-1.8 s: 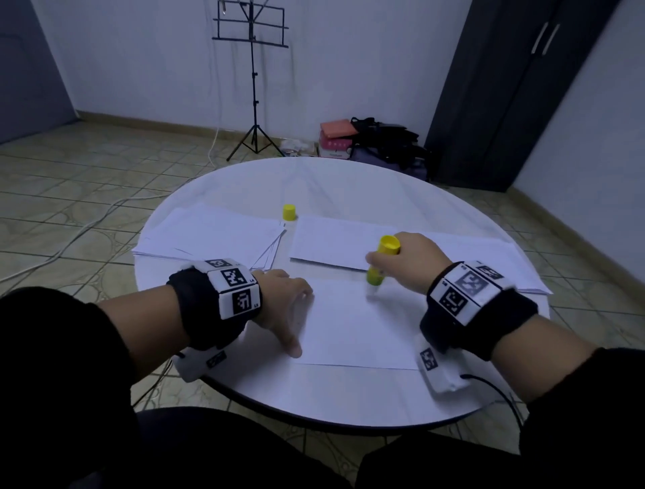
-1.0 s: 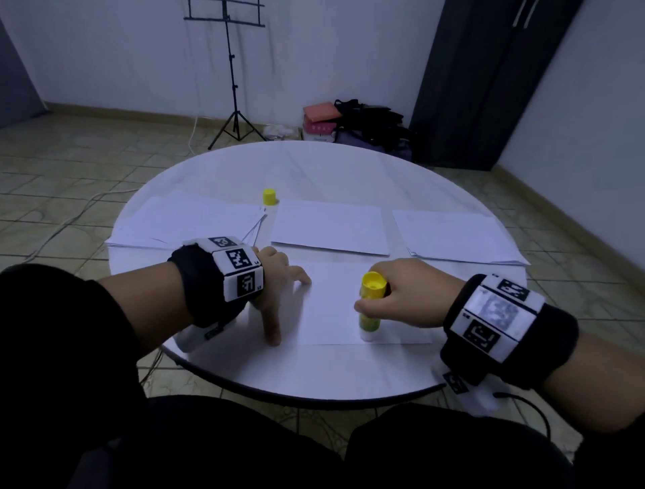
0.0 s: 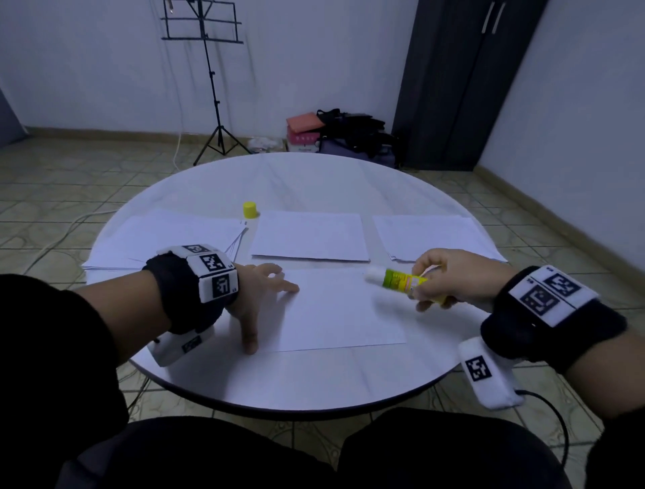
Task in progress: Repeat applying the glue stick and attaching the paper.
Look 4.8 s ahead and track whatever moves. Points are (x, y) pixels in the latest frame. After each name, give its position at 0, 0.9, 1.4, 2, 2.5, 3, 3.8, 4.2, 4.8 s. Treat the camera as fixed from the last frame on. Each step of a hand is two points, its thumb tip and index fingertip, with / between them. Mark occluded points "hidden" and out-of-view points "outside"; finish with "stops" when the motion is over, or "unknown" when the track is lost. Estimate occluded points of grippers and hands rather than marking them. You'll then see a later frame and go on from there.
yellow glue stick: (405, 282) (410, 262) stops
white paper sheet: (166, 238) (166, 238) (166, 238) (157, 231) (159, 230) (163, 201) (313, 272) (323, 297) (319, 301)
left hand: (253, 352)/(296, 284) (241, 317)/(264, 267) (154, 254)/(156, 241) (152, 244)/(137, 224) (160, 264)/(143, 243) (162, 260)/(140, 216) (260, 303)/(267, 291) (262, 323)/(269, 310) (262, 330)/(267, 314)
right hand: (409, 300)/(408, 281) (382, 299)/(405, 306) (219, 242)/(239, 237) (197, 256)/(226, 244) (195, 254)/(214, 236) (192, 217)/(202, 216) (373, 307)/(387, 298) (381, 330)/(397, 322) (383, 336)/(394, 326)

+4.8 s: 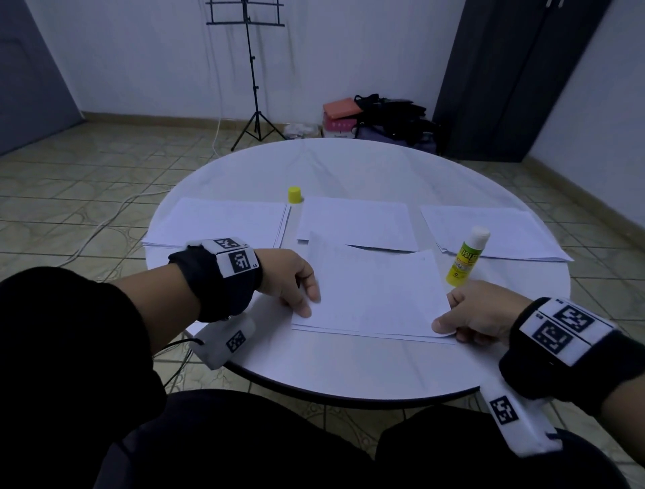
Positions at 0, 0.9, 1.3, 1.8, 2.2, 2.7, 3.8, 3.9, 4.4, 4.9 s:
white paper sheet: (373, 290) (371, 291) (373, 291) (372, 292) (375, 296) (358, 306) (358, 306) (358, 306) (359, 304) (359, 289)
left hand: (310, 315)/(315, 299) (309, 320)/(318, 301) (309, 319)/(318, 300) (308, 319)/(317, 301) (308, 323)/(321, 289) (442, 331)/(440, 280) (286, 346)/(296, 265) (287, 344)/(297, 266) (309, 317)/(303, 243) (291, 287)/(309, 249)
right hand: (434, 331)/(447, 322) (437, 333)/(447, 327) (437, 335)/(449, 329) (439, 338)/(448, 328) (446, 340)/(433, 293) (449, 341)/(435, 295) (392, 342)/(380, 284) (413, 345)/(400, 283) (434, 351)/(401, 269) (411, 319)/(412, 289)

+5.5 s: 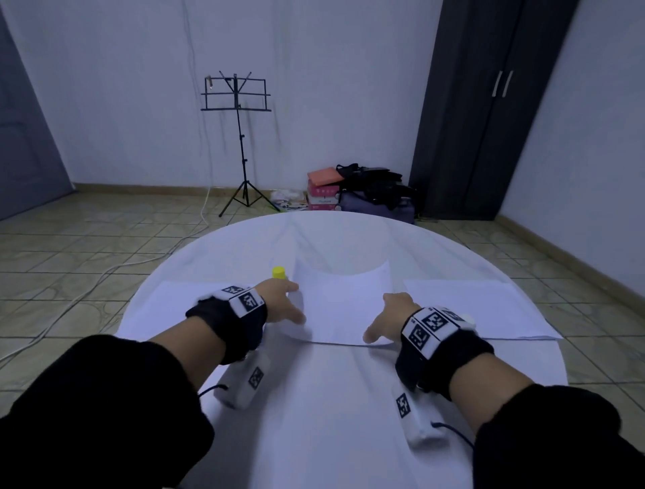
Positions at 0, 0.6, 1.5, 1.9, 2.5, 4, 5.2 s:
yellow glue stick: (458, 342) (458, 342) (458, 342) (458, 342) (458, 342) (458, 342) (353, 321)
white paper sheet: (482, 308) (482, 308) (482, 308) (483, 305) (482, 303) (432, 288) (363, 389)
left hand: (303, 317)/(294, 283) (312, 335)/(293, 305) (423, 316)/(407, 298) (435, 308)/(415, 269) (439, 311)/(433, 276) (391, 293)/(393, 281) (296, 426)/(305, 392)
right hand: (364, 335)/(384, 309) (374, 341)/(385, 326) (487, 354)/(485, 348) (478, 336)/(471, 328) (472, 348)/(473, 331) (480, 352)/(471, 323) (343, 312)/(357, 321)

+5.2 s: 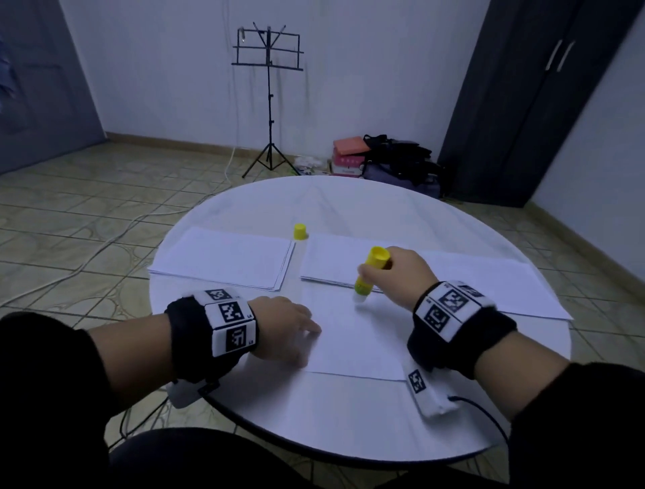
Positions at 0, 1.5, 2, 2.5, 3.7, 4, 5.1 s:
yellow glue stick: (370, 275) (314, 322) (424, 351) (434, 312) (474, 310) (478, 304) (478, 304)
left hand: (308, 361)/(317, 336) (305, 374)/(317, 308) (303, 376)/(329, 310) (300, 375)/(343, 313) (306, 376)/(337, 305) (258, 312)/(266, 261) (205, 275)/(200, 258)
right hand: (361, 267)/(374, 276) (301, 314)/(320, 318) (414, 347)/(420, 346) (421, 301)/(438, 308) (454, 344)/(473, 333) (337, 302)/(348, 309) (247, 259)/(262, 258)

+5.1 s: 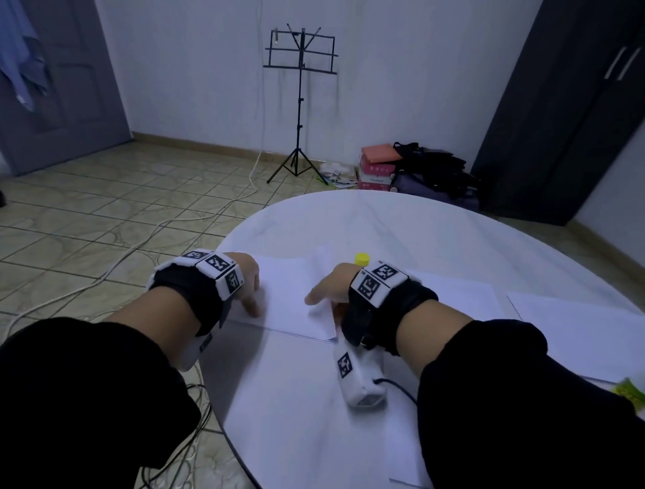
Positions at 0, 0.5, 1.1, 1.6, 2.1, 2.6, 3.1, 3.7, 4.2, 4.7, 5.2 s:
white paper sheet: (287, 292) (294, 285) (293, 279) (406, 292) (545, 422) (559, 480) (544, 472) (538, 470) (521, 459) (529, 471) (529, 471)
left hand: (257, 317)/(248, 293) (272, 305)/(264, 297) (306, 339)/(283, 330) (308, 285)/(295, 275) (401, 399)/(417, 385) (406, 452)/(413, 432) (405, 453)/(411, 432) (402, 454)/(411, 435) (402, 451)/(409, 404) outside/(515, 384) (416, 469)/(412, 356)
right hand: (309, 300)/(327, 301) (320, 288)/(326, 291) (331, 285)/(333, 292) (444, 294)/(446, 284) (574, 428)/(559, 408) outside outside outside outside/(579, 435) outside/(551, 420) outside/(545, 401)

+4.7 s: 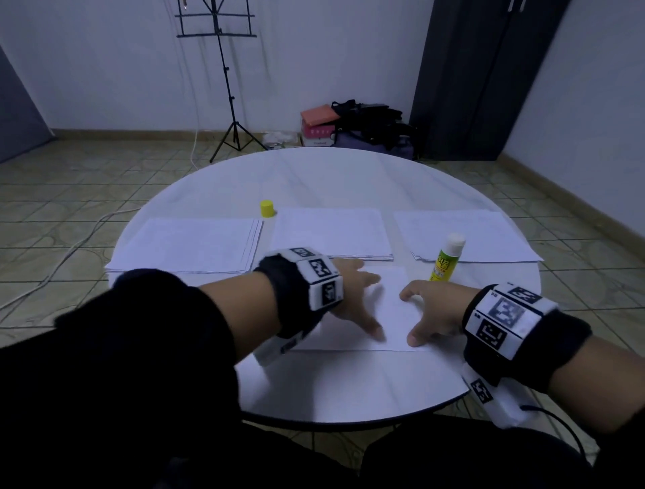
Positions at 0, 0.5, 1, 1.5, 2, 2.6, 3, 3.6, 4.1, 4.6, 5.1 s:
white paper sheet: (363, 318) (363, 318) (363, 318) (334, 329) (331, 326) (326, 277) (326, 224) (330, 234) (335, 230) (335, 230) hidden
left hand: (384, 337)/(377, 274) (292, 343)/(299, 270) (271, 363)/(281, 276) (265, 365)/(279, 279) (277, 338)/(276, 257) (259, 292)/(278, 250) (282, 238)/(284, 211) (301, 265)/(283, 239) (327, 280)/(307, 260) (400, 243)/(386, 223) (416, 231)/(404, 205)
right hand: (410, 341)/(401, 293) (407, 338)/(399, 281) (302, 364)/(301, 336) (416, 376)/(386, 291) (420, 378)/(377, 284) (376, 305)/(390, 299) (354, 252)/(372, 234) (355, 266)/(366, 253) (365, 300)/(377, 295) (467, 297)/(479, 292) (452, 268)/(468, 261)

